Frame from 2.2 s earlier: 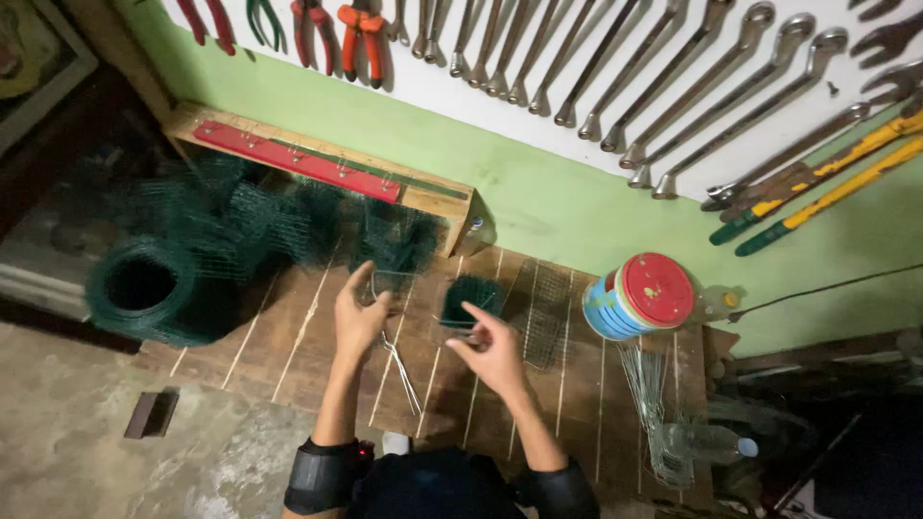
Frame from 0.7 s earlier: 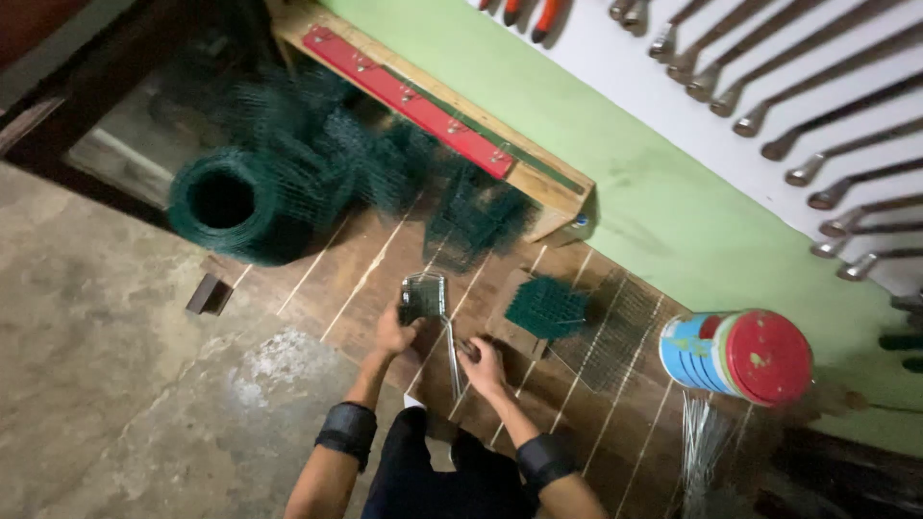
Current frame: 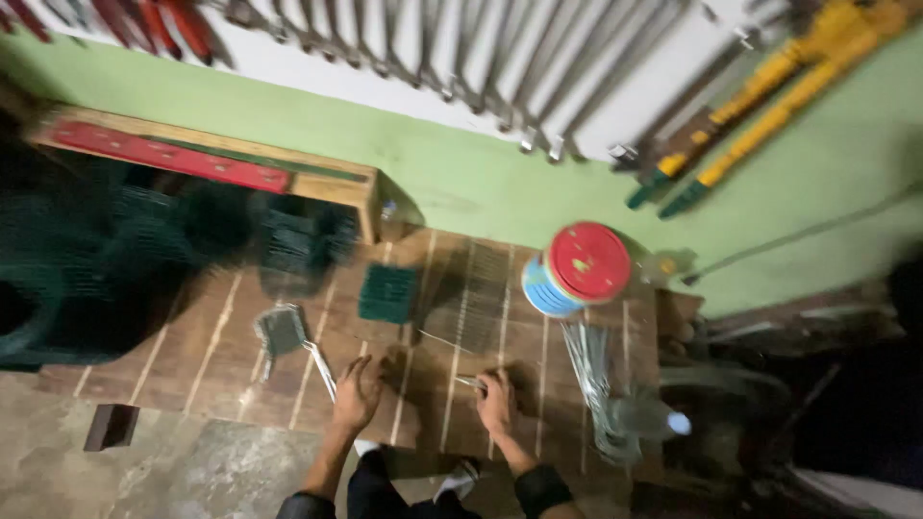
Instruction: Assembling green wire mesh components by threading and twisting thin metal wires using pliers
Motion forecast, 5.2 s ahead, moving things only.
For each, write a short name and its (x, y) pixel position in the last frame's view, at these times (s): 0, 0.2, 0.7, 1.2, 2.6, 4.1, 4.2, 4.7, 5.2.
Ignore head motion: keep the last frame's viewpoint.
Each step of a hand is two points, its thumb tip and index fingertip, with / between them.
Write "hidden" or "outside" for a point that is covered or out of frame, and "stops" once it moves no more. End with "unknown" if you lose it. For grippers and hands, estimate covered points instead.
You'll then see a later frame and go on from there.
red-handled needle-nose pliers: (475, 383) (507, 383) (503, 397) stops
bent metal wire frame: hidden hidden hidden (594, 439) (612, 446) (587, 392) (575, 389) (472, 349) (365, 303)
left hand: (379, 379)/(368, 353) (450, 386)/(446, 361) (591, 438)/(593, 422) (583, 437)/(581, 428) (605, 433)/(604, 436) (565, 425)/(569, 374) (550, 421)/(560, 373) (451, 392)/(452, 343) (327, 333)/(322, 298)
right hand: (482, 389)/(481, 379) (509, 390)/(514, 378) (632, 451)/(637, 446) (613, 442)/(616, 440) (646, 442)/(642, 436) (620, 403)/(605, 388) (605, 393)/(591, 380) (506, 346)/(499, 338) (414, 305)/(422, 284)

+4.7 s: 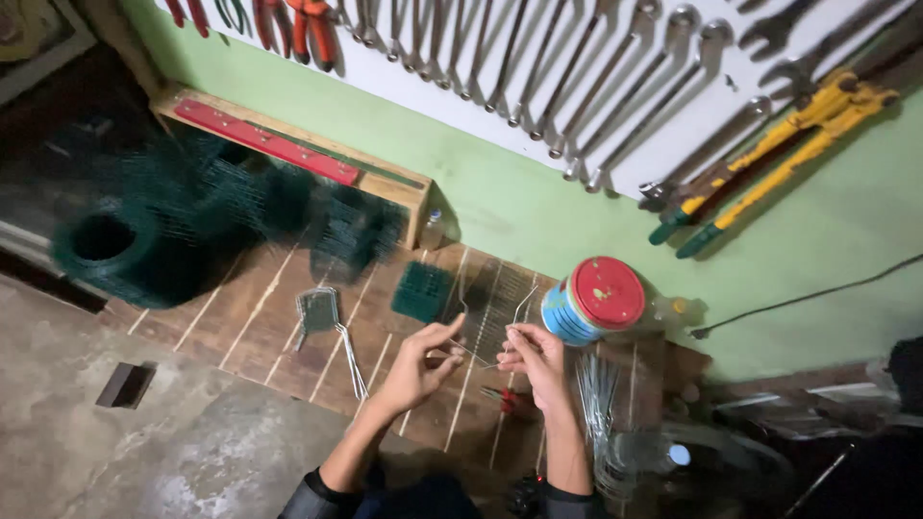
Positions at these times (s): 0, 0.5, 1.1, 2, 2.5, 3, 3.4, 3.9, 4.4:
bent metal wire frame: (483, 329) (393, 276) (347, 254) (392, 253) (403, 264) (407, 257) (414, 252) (428, 266) (437, 281)
green wire mesh square: hidden hidden (422, 275) (434, 269) (405, 270) (405, 263) (418, 254) (431, 266) (440, 280)
left hand: (457, 361)/(466, 315) (356, 291)/(357, 261) (329, 274)/(330, 246) (353, 258)/(363, 225) (360, 263)/(377, 229) (364, 250)/(385, 226) (406, 262)/(394, 209) (421, 275)/(429, 249) (439, 306)/(441, 266)
right hand: (514, 335)/(509, 328) (436, 288)/(446, 273) (421, 295)/(443, 251) (442, 269)/(446, 263) (446, 284)/(444, 258) (431, 264)/(463, 249) (435, 270)/(464, 260) (476, 273)/(488, 260) (484, 291)/(486, 277)

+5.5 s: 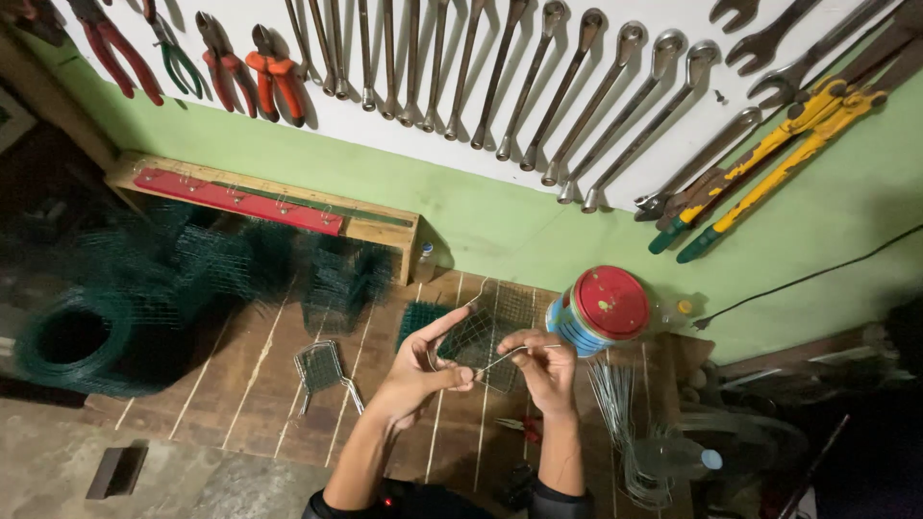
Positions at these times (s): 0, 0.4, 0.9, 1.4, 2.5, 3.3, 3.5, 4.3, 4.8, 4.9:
red-handled needle-nose pliers: (528, 427) (528, 427) (528, 427) (528, 427) (528, 427) (524, 410) (531, 403) (405, 331) (385, 331) (383, 331)
bent metal wire frame: (473, 340) (479, 349) (470, 342) (460, 336) (412, 315) (408, 309) (404, 313) (395, 327) stops
green wire mesh square: (470, 339) (478, 350) (469, 340) (460, 336) (412, 316) (409, 310) (406, 314) (398, 329) stops
left hand: (470, 376)/(466, 310) (471, 384)/(475, 319) (472, 387)/(463, 313) (466, 372)/(452, 309) (423, 340)/(406, 287) (416, 335)/(395, 280) (412, 338)/(392, 284) (402, 356)/(388, 304) (397, 360)/(385, 305) (396, 361)/(382, 305)
right hand: (517, 356)/(528, 343) (515, 362)/(515, 354) (518, 353)/(537, 323) (514, 340)/(529, 310) (502, 360)/(506, 344) (525, 418)/(526, 409) (534, 403)/(540, 392) (449, 344)/(444, 336) (440, 343)/(442, 339) (439, 343)/(442, 335)

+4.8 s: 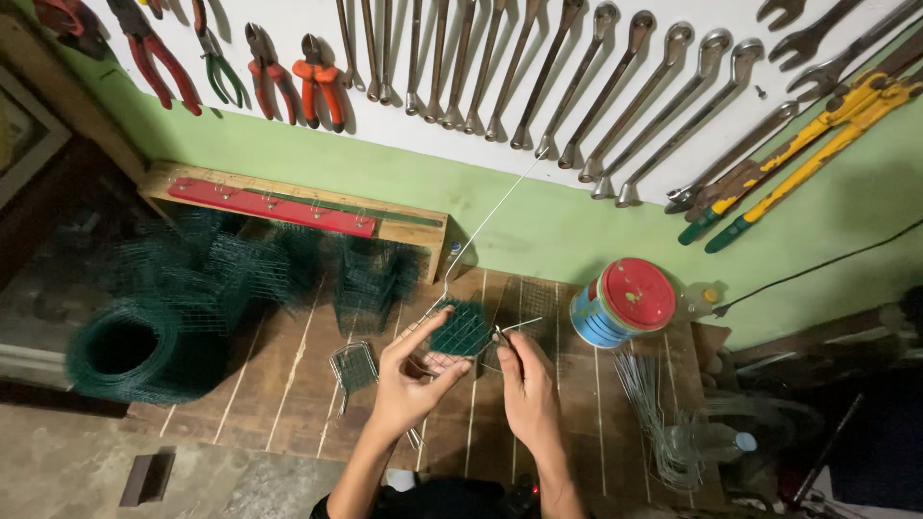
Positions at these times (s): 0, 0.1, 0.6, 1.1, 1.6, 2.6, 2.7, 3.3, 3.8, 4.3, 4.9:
red-handled needle-nose pliers: (503, 345) (504, 345) (507, 362) (505, 344) (501, 357) (501, 356) (502, 356) (516, 368) (519, 359) (521, 354) (548, 355)
bent metal wire frame: (456, 334) (456, 335) (460, 344) (453, 334) (458, 334) (454, 336) (455, 337) (467, 344) (472, 350) (478, 352) (470, 336)
green wire mesh square: (459, 334) (459, 335) (460, 342) (456, 334) (458, 331) (456, 336) (456, 337) (466, 343) (472, 349) (478, 352) (470, 336)
left hand: (462, 365)/(448, 311) (461, 366)/(446, 312) (453, 381)/(451, 315) (456, 369)/(446, 305) (462, 362)/(464, 322) (458, 369)/(445, 309) (458, 373)/(445, 311) (463, 387)/(459, 315) (463, 395)/(468, 322) (468, 394)/(476, 323) (476, 370)/(463, 307)
right hand: (503, 347)/(501, 342) (503, 347)/(502, 339) (500, 354)/(504, 339) (501, 349)/(499, 334) (511, 347)/(493, 355) (507, 356)/(497, 363) (506, 357)/(499, 366) (513, 371)/(505, 359) (516, 373)/(510, 357) (517, 372)/(507, 349) (526, 349)/(520, 344)

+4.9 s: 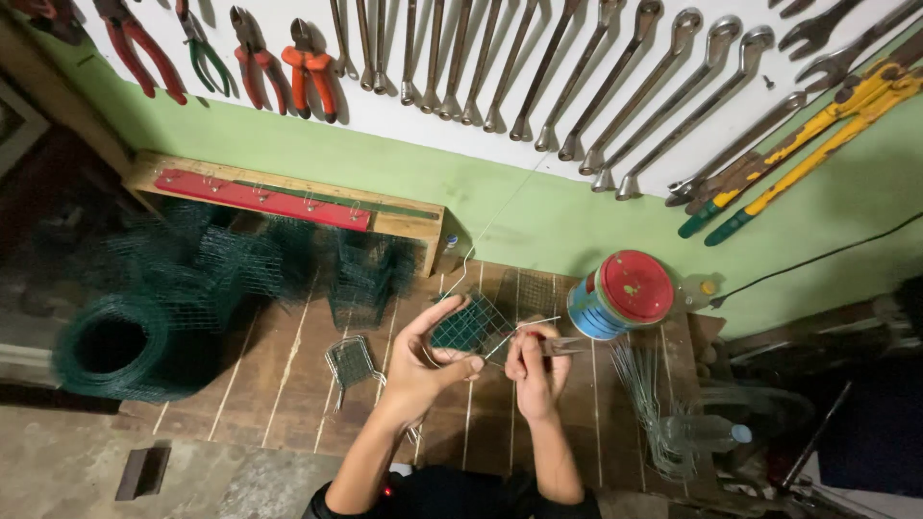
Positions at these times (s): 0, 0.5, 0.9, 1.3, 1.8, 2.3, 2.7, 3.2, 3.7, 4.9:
red-handled needle-nose pliers: (549, 347) (555, 349) (579, 333) (593, 348) (601, 335) (603, 335) (595, 336) (592, 340) (588, 355) (589, 372)
bent metal wire frame: (470, 329) (497, 332) (533, 344) (548, 327) (551, 327) (544, 322) (536, 322) stops
green wire mesh square: (470, 329) (497, 330) (531, 342) (548, 330) (552, 329) (546, 324) (539, 324) stops
left hand: (477, 364)/(462, 299) (509, 369)/(491, 306) (503, 341)/(500, 315) (519, 340)/(496, 303) (536, 349)/(518, 317) (535, 349)/(518, 322) (530, 348)/(515, 322) stops
right hand: (526, 341)/(520, 337) (553, 344)/(545, 337) (575, 315)/(567, 318) (589, 328)/(580, 323) (592, 316)/(578, 312) (586, 324)/(583, 303) (579, 326)/(576, 300) (570, 330)/(574, 296) (553, 355)/(573, 307) (549, 358)/(559, 345)

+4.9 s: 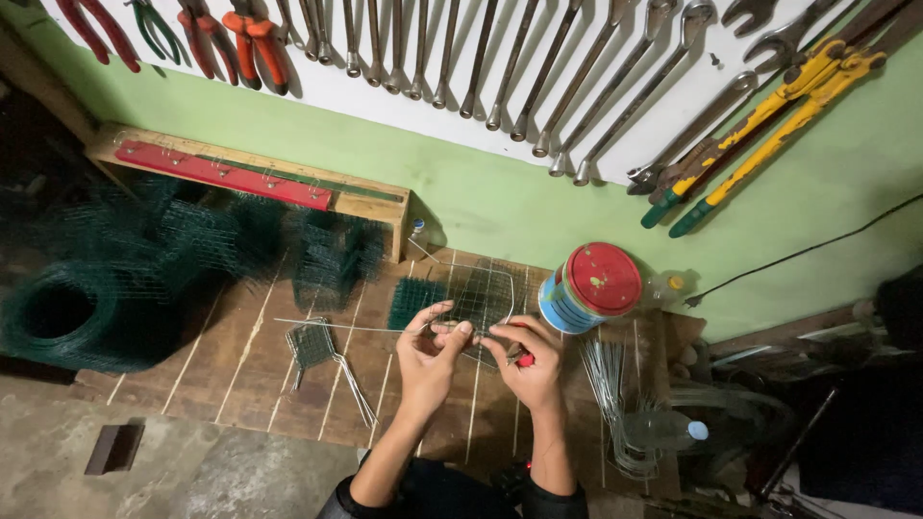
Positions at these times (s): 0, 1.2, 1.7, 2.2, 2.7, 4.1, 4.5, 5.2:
red-handled needle-nose pliers: (524, 356) (519, 343) (529, 360) (516, 346) (492, 332) (442, 316) (444, 319) (455, 315)
bent metal wire frame: (476, 298) (474, 303) (481, 304) (477, 301) (455, 295) (418, 279) stops
green wire mesh square: (477, 303) (476, 307) (481, 307) (477, 304) (455, 296) (420, 282) stops
left hand: (464, 327)/(453, 304) (468, 331)/(457, 304) (470, 333)/(459, 305) (467, 332)/(455, 307) (448, 322)/(434, 300) (426, 306)/(413, 290) stops
right hand: (486, 341)/(494, 327) (496, 337)/(497, 331) (495, 339)/(514, 336) (490, 340)/(491, 331) (469, 325)/(469, 321) (443, 317)/(438, 308) (448, 315)/(446, 310) (441, 321)/(446, 312)

